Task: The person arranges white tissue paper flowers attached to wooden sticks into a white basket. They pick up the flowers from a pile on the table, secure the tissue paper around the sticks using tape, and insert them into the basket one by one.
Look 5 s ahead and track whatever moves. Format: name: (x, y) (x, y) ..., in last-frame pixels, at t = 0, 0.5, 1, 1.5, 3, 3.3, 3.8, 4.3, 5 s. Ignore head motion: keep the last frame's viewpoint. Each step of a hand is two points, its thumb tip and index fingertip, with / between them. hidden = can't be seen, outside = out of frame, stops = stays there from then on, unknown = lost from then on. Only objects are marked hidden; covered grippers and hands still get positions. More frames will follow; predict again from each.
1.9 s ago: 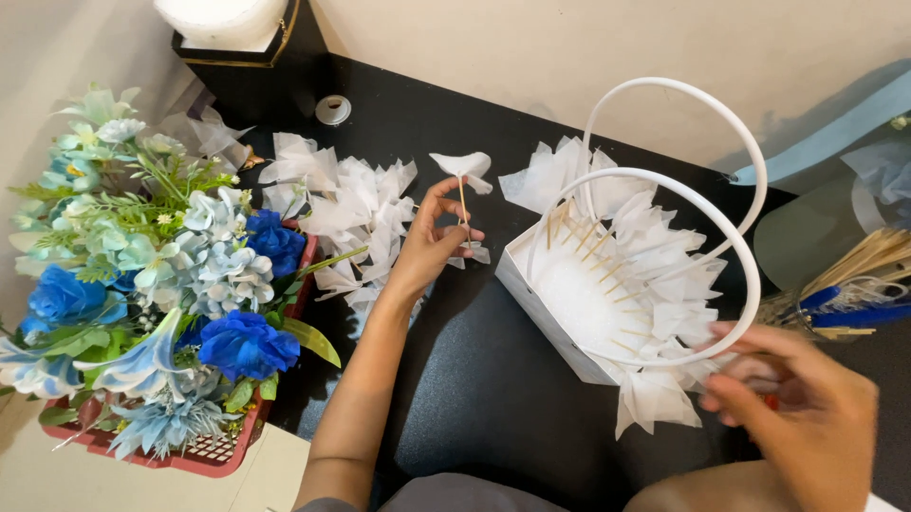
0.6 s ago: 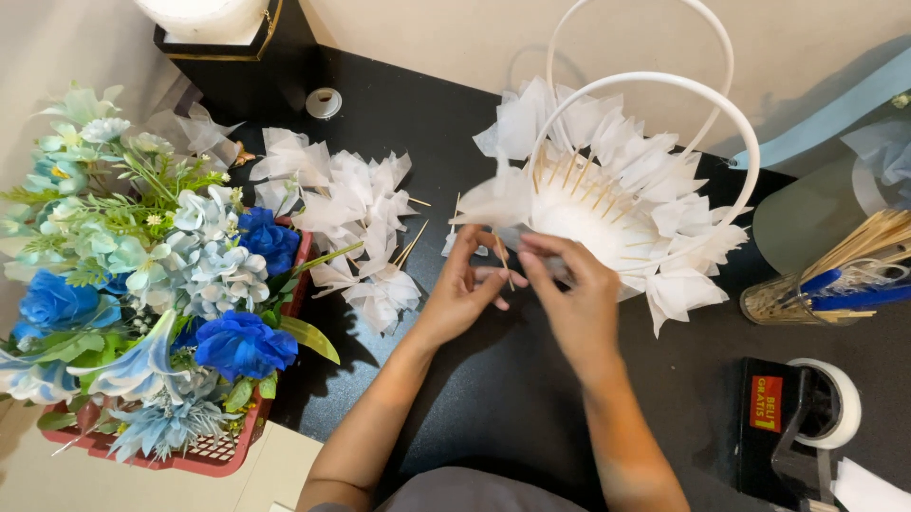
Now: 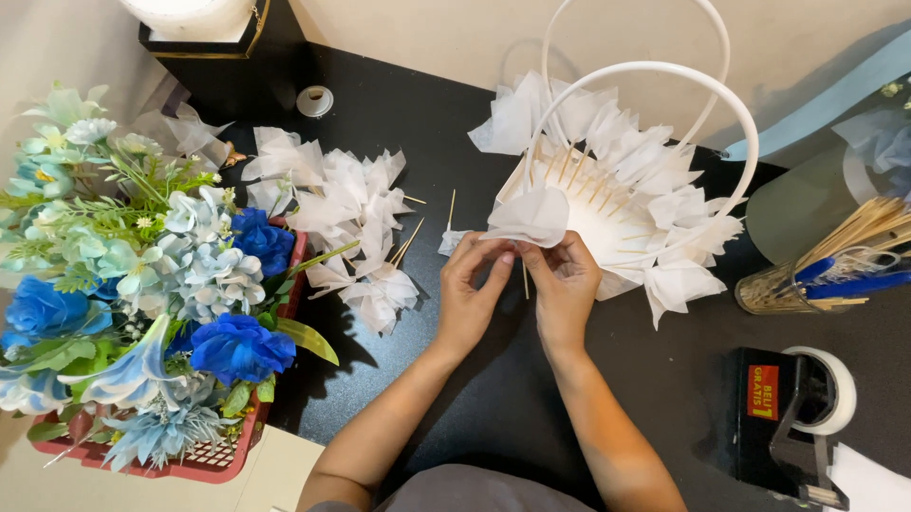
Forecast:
white tissue flower on a wooden stick: (525, 223) (527, 230) (536, 241) (686, 362) (801, 409) (809, 405) (809, 376) (722, 348) (585, 230)
strip of clear tape: hidden hidden hidden hidden (840, 463) (840, 462) (837, 463) outside (606, 294)
left hand: (510, 253)/(514, 241) (524, 252)/(520, 243) (527, 257)/(529, 252) (680, 376)/(690, 357) (780, 416)/(795, 412) (784, 414)/(794, 416) (780, 385)/(796, 384) (695, 358)/(706, 352) (570, 257)/(575, 257)
right hand: (521, 236)/(531, 239) (525, 249)/(533, 256) (553, 283)/(542, 269) (835, 384)/(844, 383) (850, 506)/(840, 511) (852, 508)/outside (847, 508)/outside outside (621, 294)/(613, 292)

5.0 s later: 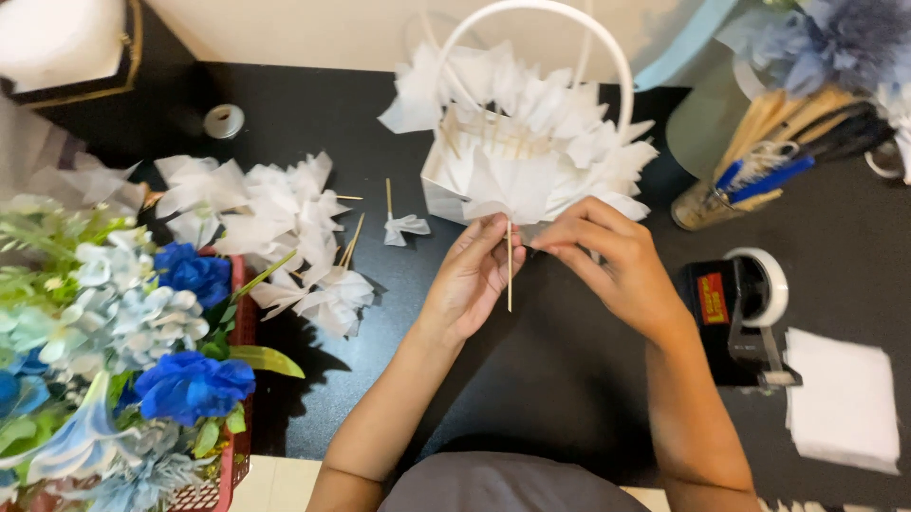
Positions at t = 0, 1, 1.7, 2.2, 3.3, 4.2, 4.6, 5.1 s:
white tissue flower on a wooden stick: (510, 192) (509, 176) (511, 172) (516, 176) (534, 172) (528, 182) (521, 189) (503, 185)
strip of clear tape: (531, 247) (505, 211) hidden hidden hidden hidden hidden hidden
left hand: (501, 221)/(506, 221) (498, 207)/(488, 198) (509, 213)/(491, 194) (500, 209)/(488, 198) (509, 217)/(483, 183) (504, 216)/(505, 207) (516, 222)/(515, 203) (513, 217)/(516, 212)
right hand: (544, 244)/(536, 243) (509, 206)/(497, 195) (513, 206)/(506, 188) (515, 213)/(542, 150) (509, 205)/(576, 128) (514, 211)/(570, 140) (521, 215)/(578, 133) (522, 209)/(575, 134)

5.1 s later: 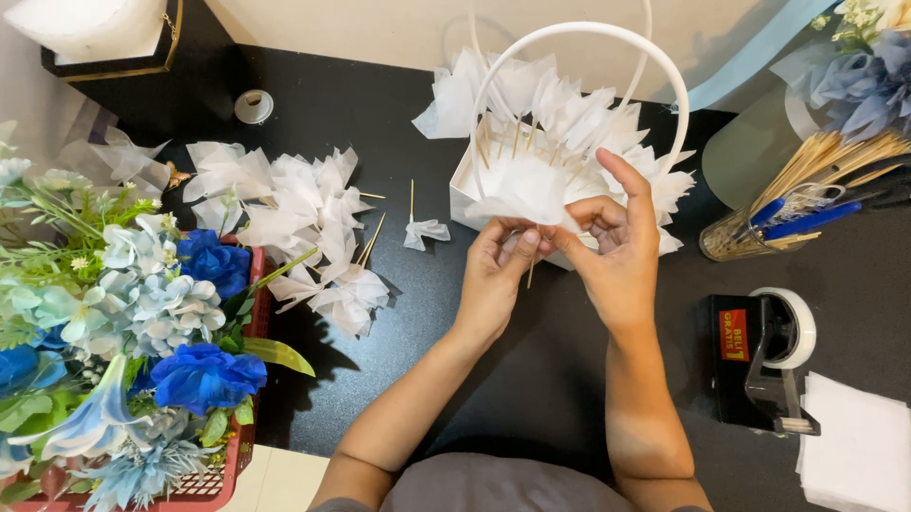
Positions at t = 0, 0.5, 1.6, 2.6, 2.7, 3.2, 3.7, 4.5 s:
white tissue flower on a wooden stick: (527, 198) (541, 192) (535, 188) (536, 193) (536, 193) (557, 204) (555, 201) (560, 215)
left hand: (535, 231)/(538, 225) (535, 228)/(533, 222) (533, 233)/(506, 223) (539, 240)/(511, 213) (539, 241)/(511, 215) (534, 247)/(511, 228) (530, 243)/(508, 227) (533, 252)/(535, 250)
right hand: (546, 226)/(608, 152) (540, 228)/(593, 147) (536, 216)/(585, 147) (528, 224)/(578, 153) (529, 224)/(584, 152) (519, 219)/(605, 134) (519, 224)/(587, 134) (537, 229)/(597, 140)

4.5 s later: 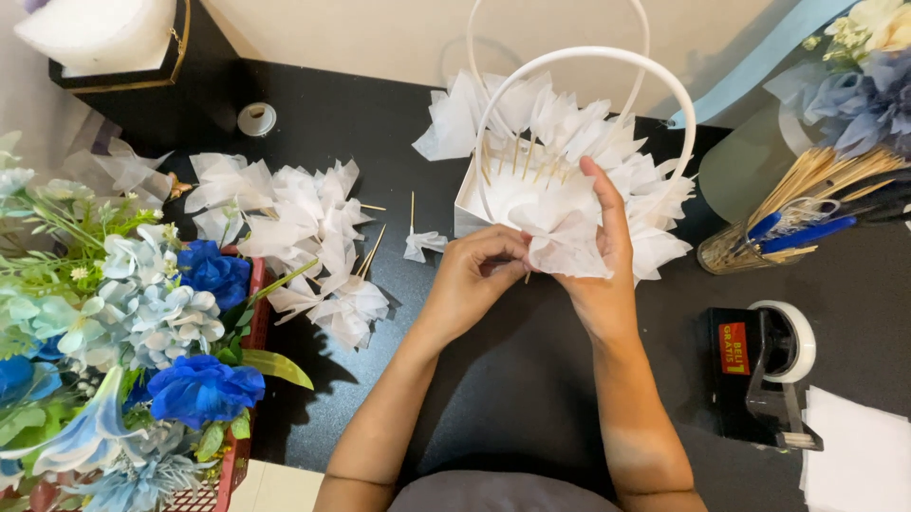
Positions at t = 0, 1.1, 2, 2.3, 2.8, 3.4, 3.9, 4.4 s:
white basket with hoop handles: (555, 185) (555, 185) (543, 197) stops
white tissue flower on a wooden stick: (561, 229) (395, 137) (437, 149) (455, 138) (454, 136) (446, 142) (379, 131) (442, 185)
left hand: (534, 265)/(536, 264) (444, 170)/(441, 157) (462, 176)/(435, 164) (472, 176)/(448, 163) (476, 171)/(460, 161) (459, 159)/(459, 167) (400, 145)/(405, 148) (457, 201)/(459, 208)
right hand: (539, 243)/(597, 156) (524, 250)/(523, 208) (533, 244)/(515, 239) (533, 244)/(515, 241) (533, 244)/(516, 242) (533, 246)/(516, 242) (537, 236)/(519, 231) (492, 259)/(485, 242)

